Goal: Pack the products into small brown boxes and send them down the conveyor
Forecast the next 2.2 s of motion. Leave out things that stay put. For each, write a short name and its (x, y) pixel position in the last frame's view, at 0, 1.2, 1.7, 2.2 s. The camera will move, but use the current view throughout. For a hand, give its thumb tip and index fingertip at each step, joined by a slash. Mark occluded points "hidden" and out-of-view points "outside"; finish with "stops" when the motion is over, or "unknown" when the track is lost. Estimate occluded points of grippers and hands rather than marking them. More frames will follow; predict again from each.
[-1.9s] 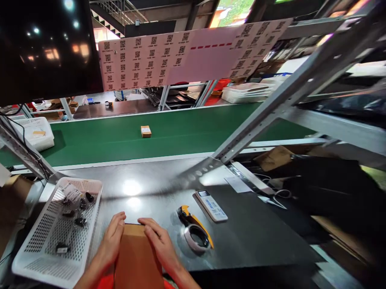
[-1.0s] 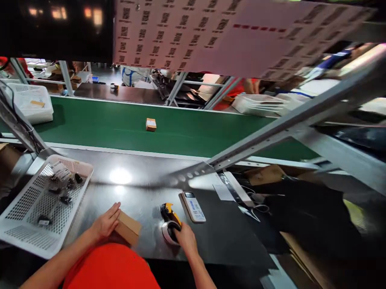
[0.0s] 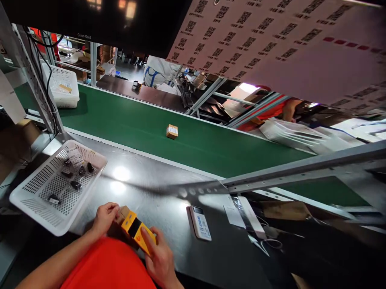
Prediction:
left hand: (120, 206)/(122, 210) (121, 201)/(121, 209) (121, 204)/(120, 211) (127, 201)/(126, 205)

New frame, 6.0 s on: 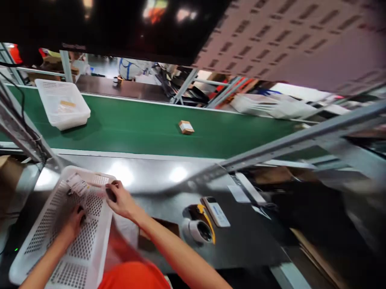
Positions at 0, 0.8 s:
bunch of small black bagged products: (92, 206) (183, 240)
left hand: (81, 222)/(87, 216) (170, 251)/(172, 228)
right hand: (111, 202)/(107, 186) (188, 246)/(179, 227)

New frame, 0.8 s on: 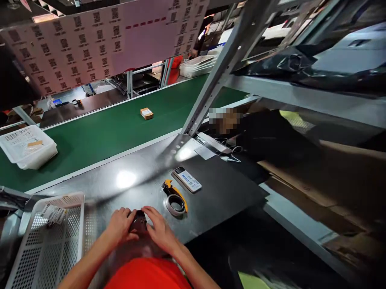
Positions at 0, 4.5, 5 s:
small brown cardboard box: (136, 243) (128, 233) (126, 237)
bunch of small black bagged products: (138, 221) (132, 233) (130, 238)
left hand: (135, 236)/(135, 215) (133, 238)/(134, 237) (131, 249)/(137, 246)
right hand: (148, 224)/(138, 211) (145, 245)/(136, 225) (144, 244)/(131, 231)

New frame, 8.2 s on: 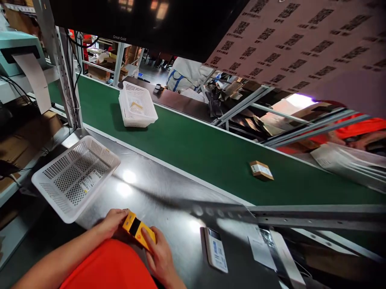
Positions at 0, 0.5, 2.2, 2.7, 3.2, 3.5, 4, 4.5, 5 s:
small brown cardboard box: (122, 230) (121, 230) (120, 226) (129, 233) (130, 233) (137, 235) (145, 241) (145, 240) (169, 236)
yellow tape dispenser: (138, 230) (139, 229) (134, 227) (144, 237) (148, 239) (161, 255) (173, 267) (173, 267) (181, 248)
left hand: (130, 209)/(128, 218) (128, 211)/(127, 215) (121, 230)/(131, 214) (113, 221)/(125, 202) (138, 248)/(141, 229) (133, 246)/(140, 226) (142, 250)/(150, 221) (140, 247)/(147, 228) (163, 248)/(166, 221)
right hand: (150, 247)/(142, 228) (151, 249)/(140, 227) (146, 243)/(135, 223) (159, 256)/(146, 236) (162, 262)/(150, 240) (178, 282)/(162, 254) outside/(176, 269) (185, 282)/(172, 263) (186, 266)/(175, 247)

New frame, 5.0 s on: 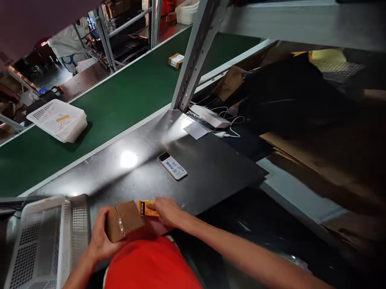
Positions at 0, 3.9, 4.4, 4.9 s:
small brown cardboard box: (124, 221) (114, 208) stops
yellow tape dispenser: (149, 209) (173, 193) stops
white shipping label: hidden (55, 267) outside (87, 279)
left hand: (122, 238)/(115, 212) (60, 262)/(64, 253) (90, 258)/(86, 237) (82, 256)/(95, 248)
right hand: (159, 217)/(148, 210) (101, 244)/(103, 236) (99, 274)/(96, 272) (87, 256)/(85, 253)

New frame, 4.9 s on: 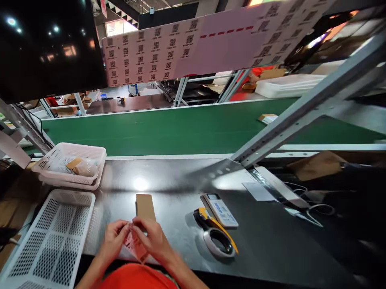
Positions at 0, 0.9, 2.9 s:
white shipping label: (136, 243) (131, 258) (146, 210)
left hand: (130, 224)/(134, 228) (127, 250)/(135, 254) (127, 240)/(132, 242)
right hand: (134, 227)/(130, 225) (131, 250)/(125, 250) (148, 196)/(151, 194)

